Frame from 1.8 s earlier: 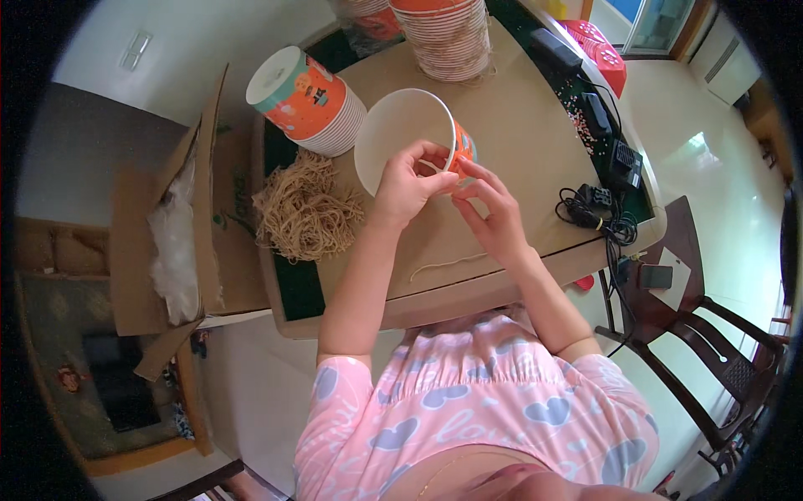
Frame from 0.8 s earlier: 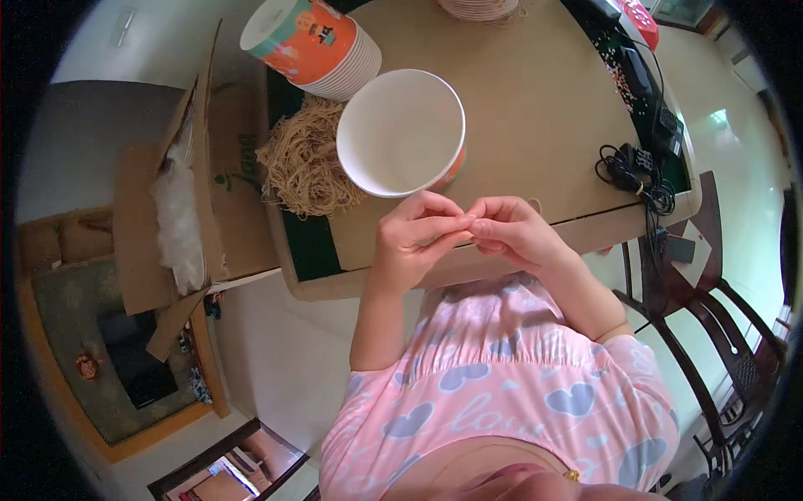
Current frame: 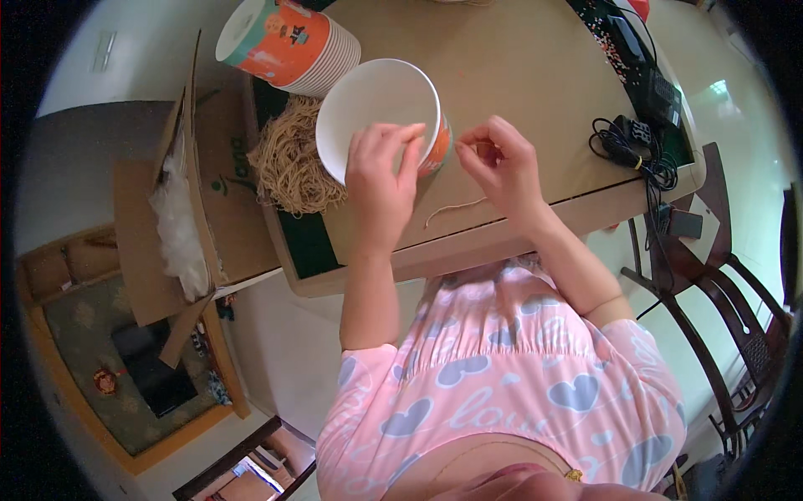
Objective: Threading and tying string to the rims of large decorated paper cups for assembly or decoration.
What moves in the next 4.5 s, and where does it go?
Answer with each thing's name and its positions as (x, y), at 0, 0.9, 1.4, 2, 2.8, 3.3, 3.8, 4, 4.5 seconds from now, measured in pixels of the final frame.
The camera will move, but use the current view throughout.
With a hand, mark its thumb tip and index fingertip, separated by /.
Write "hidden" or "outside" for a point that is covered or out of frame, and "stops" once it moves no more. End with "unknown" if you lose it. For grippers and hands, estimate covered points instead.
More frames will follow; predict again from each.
large orange paper cup with white inside: (381, 115) (377, 116) (390, 137) (388, 129) (380, 152) (385, 146) (387, 145) (382, 138) (379, 136)
piece of tan string: (469, 203) (462, 206) (434, 226) (459, 221) (433, 212) (444, 207) (435, 181) (424, 185) (422, 183)
left hand: (416, 142)/(418, 130) (413, 132)/(412, 134) (417, 148)/(420, 132) (443, 148)/(440, 145) (452, 218)/(447, 185) (432, 171)/(434, 152) (419, 174)/(417, 167) (407, 171)/(403, 163) (394, 165)/(392, 159)
right hand: (460, 149)/(467, 142) (457, 148)/(456, 137) (436, 228)/(425, 207) (465, 148)/(467, 140) (440, 206)/(438, 194) (428, 144)/(423, 135) (437, 136)/(432, 127) (436, 167)/(440, 157) (435, 171)/(438, 163)

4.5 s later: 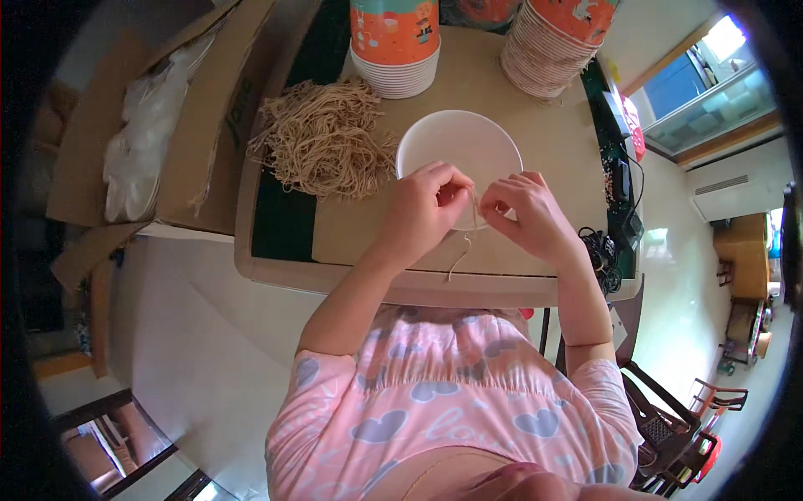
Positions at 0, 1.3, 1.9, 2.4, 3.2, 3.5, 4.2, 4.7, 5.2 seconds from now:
large orange paper cup with white inside: (459, 163) (454, 156) (434, 151) (457, 176) (455, 172) (457, 169) (460, 169) (453, 166) (453, 166)
piece of tan string: (474, 218) (492, 201) (505, 169) (431, 231) (462, 227) (462, 233) (476, 220) (481, 194) (476, 205)
left hand: (464, 192)/(464, 187) (498, 188)/(492, 184) (498, 178)/(490, 182) (392, 176)/(410, 175) (456, 253)/(445, 240) (460, 251)/(454, 242) (456, 219)/(448, 212) (476, 213)/(468, 207) (477, 210)/(467, 205)
right hand: (488, 213)/(491, 209) (498, 168)/(499, 165) (534, 131)/(531, 126) (484, 194)/(486, 192) (466, 207)/(468, 203) (462, 207)/(466, 204) (483, 213)/(481, 211) (499, 187)/(498, 179) (486, 199)/(485, 193)

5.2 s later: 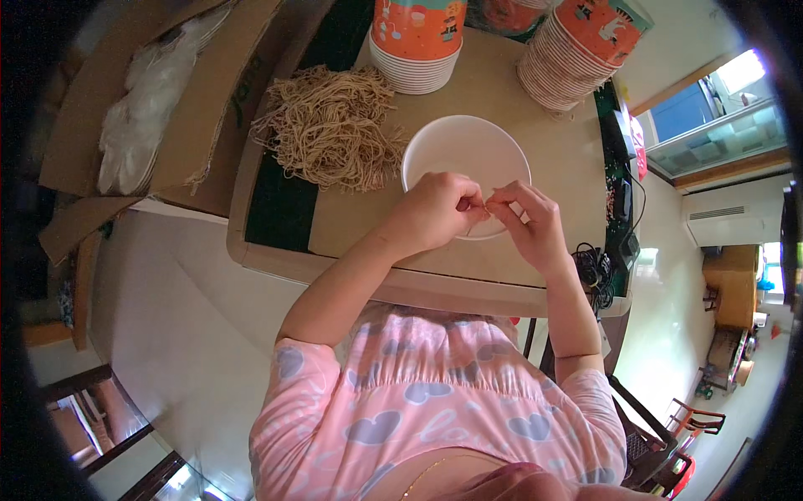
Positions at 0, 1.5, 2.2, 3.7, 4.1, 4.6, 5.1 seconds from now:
piece of tan string: (484, 212) (478, 225) (480, 221) (458, 218) (471, 207) (476, 205) (466, 210)
left hand: (485, 216)/(474, 211) (469, 224)/(467, 214) (460, 225)/(476, 222) (478, 203)/(476, 204) (469, 208)/(470, 204) (469, 209)/(470, 204) (455, 211)/(457, 202)
right hand: (495, 206)/(495, 200) (488, 212)/(487, 208) (494, 202)/(500, 201) (485, 213)/(489, 199) (482, 213)/(486, 205) (480, 212)/(488, 209) (475, 219)/(483, 209)

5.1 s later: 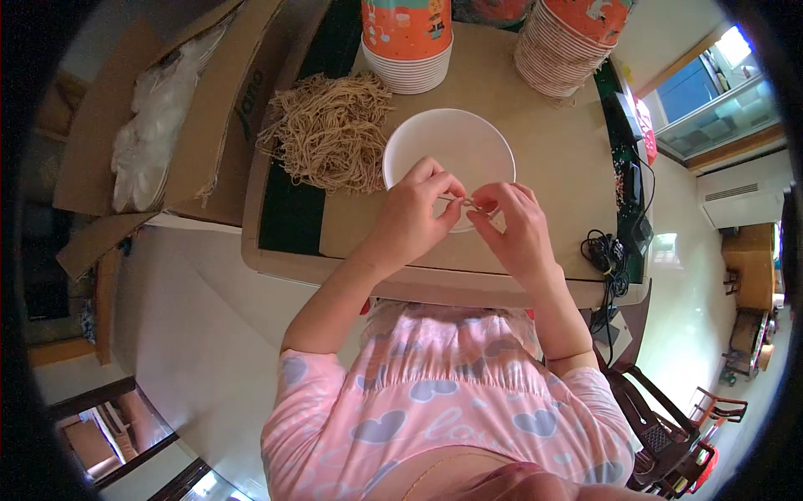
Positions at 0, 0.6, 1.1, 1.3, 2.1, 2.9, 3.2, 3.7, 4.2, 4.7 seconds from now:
large orange paper cup with white inside: (449, 163) (449, 162) (448, 162) (449, 161) (449, 162) (448, 164) (446, 163) (452, 162) (445, 160) (467, 176)
piece of tan string: (467, 203) (463, 200) (461, 197) (458, 197) (452, 191) (467, 189) (490, 208) (490, 219) (484, 192) (477, 166)
left hand: (455, 205)/(456, 196) (452, 206)/(452, 194) (449, 200)/(448, 191) (448, 199)/(445, 191) (442, 191)/(441, 185) (463, 187)/(460, 181) (487, 205)/(477, 214) (501, 202)/(499, 217) (519, 228)/(511, 243) (453, 164)/(455, 189)
right hand: (476, 212)/(483, 201) (480, 206)/(483, 199) (474, 205)/(480, 200) (471, 203)/(479, 199) (464, 196)/(468, 196) (472, 196)/(473, 190) (491, 217)/(495, 210) (485, 221)/(488, 217) (489, 217)/(489, 213) (516, 172)/(523, 164)

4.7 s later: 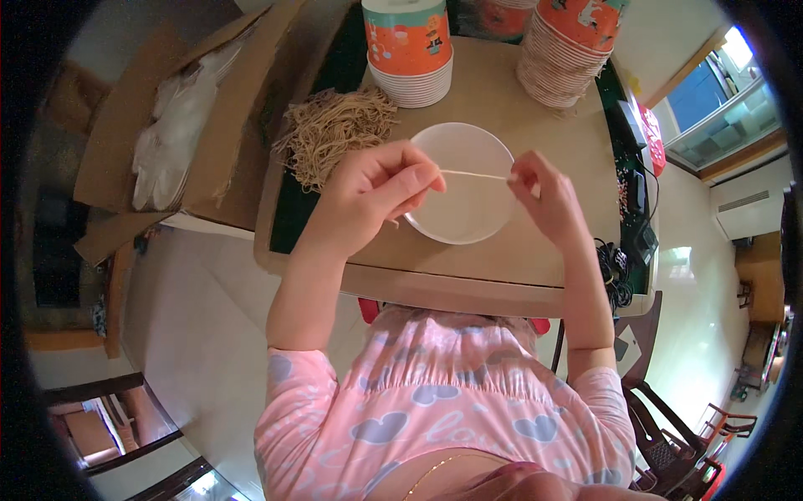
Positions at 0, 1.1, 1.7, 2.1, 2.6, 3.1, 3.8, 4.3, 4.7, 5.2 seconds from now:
large orange paper cup with white inside: (457, 183) (464, 159) (464, 159) (462, 149) (473, 143) (478, 143) (475, 142) (482, 144) (476, 143) (467, 148)
piece of tan string: (467, 174) (463, 203) (506, 238) (490, 226) (493, 219) (502, 204) (499, 191) (492, 184) (492, 196) (481, 198)
left hand: (433, 169)/(437, 193) (464, 236)/(471, 233) (453, 223)/(455, 212) (478, 196)/(476, 187) (497, 194)/(492, 184) (497, 193)/(493, 183) (498, 190)/(494, 181) (490, 199)/(493, 167) (484, 196)/(483, 187) (484, 200)/(484, 189)
right hand: (511, 180)/(518, 173) (465, 272)/(458, 269) (560, 244)/(561, 239) (489, 296)/(487, 275) (473, 276)/(468, 261) (503, 229)/(497, 216) (509, 205)/(509, 195) (516, 204)/(515, 199) (501, 218)/(502, 209) (492, 223)/(494, 215)

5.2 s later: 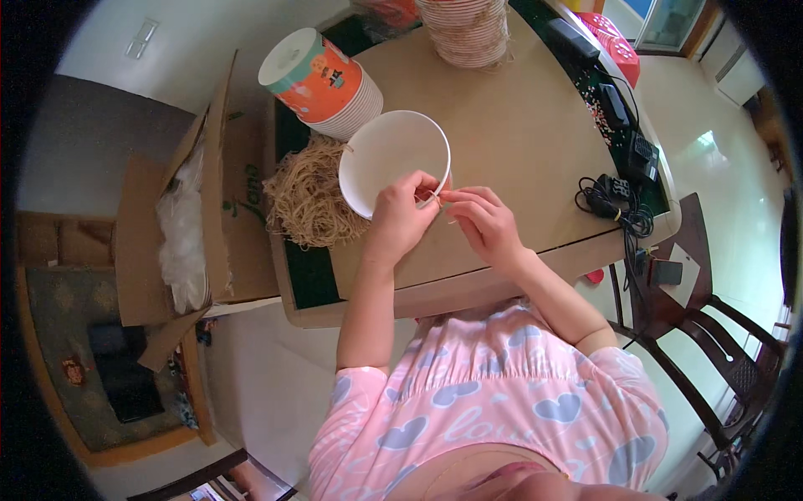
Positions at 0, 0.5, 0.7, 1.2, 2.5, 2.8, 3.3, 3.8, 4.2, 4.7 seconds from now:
large orange paper cup with white inside: (395, 160) (398, 162) (398, 162) (402, 165) (402, 162) (402, 160) (386, 172) (375, 166) (382, 165) (370, 179)
piece of tan string: (435, 195) (434, 197) (434, 195) (435, 227) (440, 194) (436, 212) (430, 190) (420, 210) (436, 194) (427, 200)
left hand: (440, 196)/(436, 185) (436, 196)/(435, 186) (435, 197)/(434, 185) (445, 239)/(443, 203) (430, 193)/(436, 184) (433, 190)/(435, 184) (420, 191)/(419, 186) (402, 189)/(400, 179) (403, 213)/(394, 187) (562, 469)/(544, 461)
right hand: (457, 214)/(452, 207) (459, 211)/(453, 201) (459, 205)/(455, 197) (467, 212)/(461, 206) (449, 197)/(457, 194) (451, 198)/(456, 189) (466, 450)/(440, 445) (422, 186)/(420, 178) (437, 179)/(438, 172) (424, 182)/(424, 176)

